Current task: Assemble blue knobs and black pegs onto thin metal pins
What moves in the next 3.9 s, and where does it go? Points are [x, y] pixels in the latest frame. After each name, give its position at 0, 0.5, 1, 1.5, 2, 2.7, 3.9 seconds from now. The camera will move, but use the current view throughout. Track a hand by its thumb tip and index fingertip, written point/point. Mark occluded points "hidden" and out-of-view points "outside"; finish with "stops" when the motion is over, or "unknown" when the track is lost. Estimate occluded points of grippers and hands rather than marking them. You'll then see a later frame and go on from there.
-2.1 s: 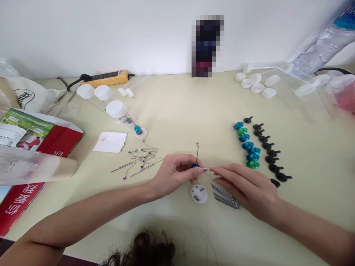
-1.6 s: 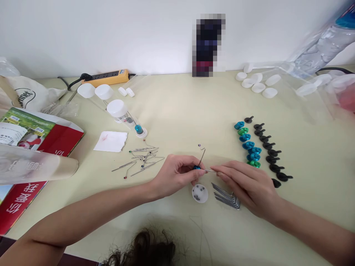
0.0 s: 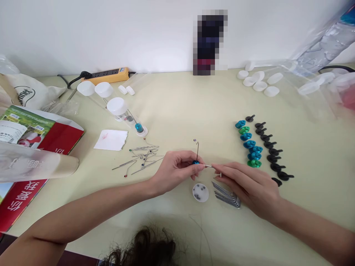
blue knob with bent metal pin: [196, 163] [197, 164] [198, 166] [192, 159] [193, 160] [194, 162] [190, 156]
small metal hex key: [211, 167] [211, 169] [210, 171] [209, 165] [209, 166] [211, 169] [207, 160]
left hand: [207, 168]/[207, 168] [208, 169]/[208, 170] [208, 173]/[209, 169] [202, 161]/[203, 164] [203, 163]/[203, 166] [204, 166]/[205, 168] [200, 159]/[199, 161]
right hand: [223, 176]/[215, 170] [225, 172]/[215, 170] [223, 176]/[214, 176] [277, 116]/[281, 100] outside [177, 124]/[172, 89] unknown

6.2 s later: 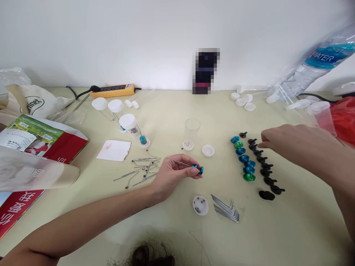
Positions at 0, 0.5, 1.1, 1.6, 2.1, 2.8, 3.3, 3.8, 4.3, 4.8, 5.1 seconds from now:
blue knob with bent metal pin: [197, 169] [196, 163] [192, 160] [188, 161] [196, 164] [200, 166] [200, 166] [201, 169] [200, 169] [201, 171] [202, 172]
black thumb-screw peg: [254, 147] [228, 160] [201, 173] [209, 168] [207, 171] [210, 166] [211, 168] [212, 169] [212, 171] stops
left hand: [199, 171]/[198, 166] [196, 165]/[195, 161] [189, 157]/[191, 158] [186, 154]/[189, 160] [201, 170]/[194, 163] [201, 171]/[198, 164] [202, 172]/[198, 165] [203, 177]/[199, 166] [202, 179]/[200, 168] [202, 181]/[200, 169] [204, 180]/[202, 170]

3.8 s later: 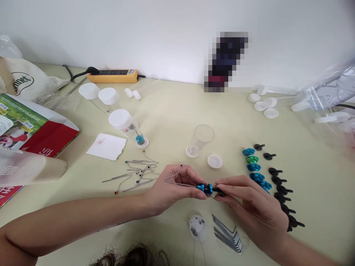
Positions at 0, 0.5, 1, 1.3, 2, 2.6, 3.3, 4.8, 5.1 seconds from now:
right hand: [224, 195]/[219, 191] [223, 199]/[218, 194] [221, 199]/[220, 192] [222, 197]/[224, 191] [222, 195]/[217, 184] [221, 192]/[215, 187] [220, 191]/[212, 193] [221, 193]/[214, 185] [222, 194]/[215, 183]

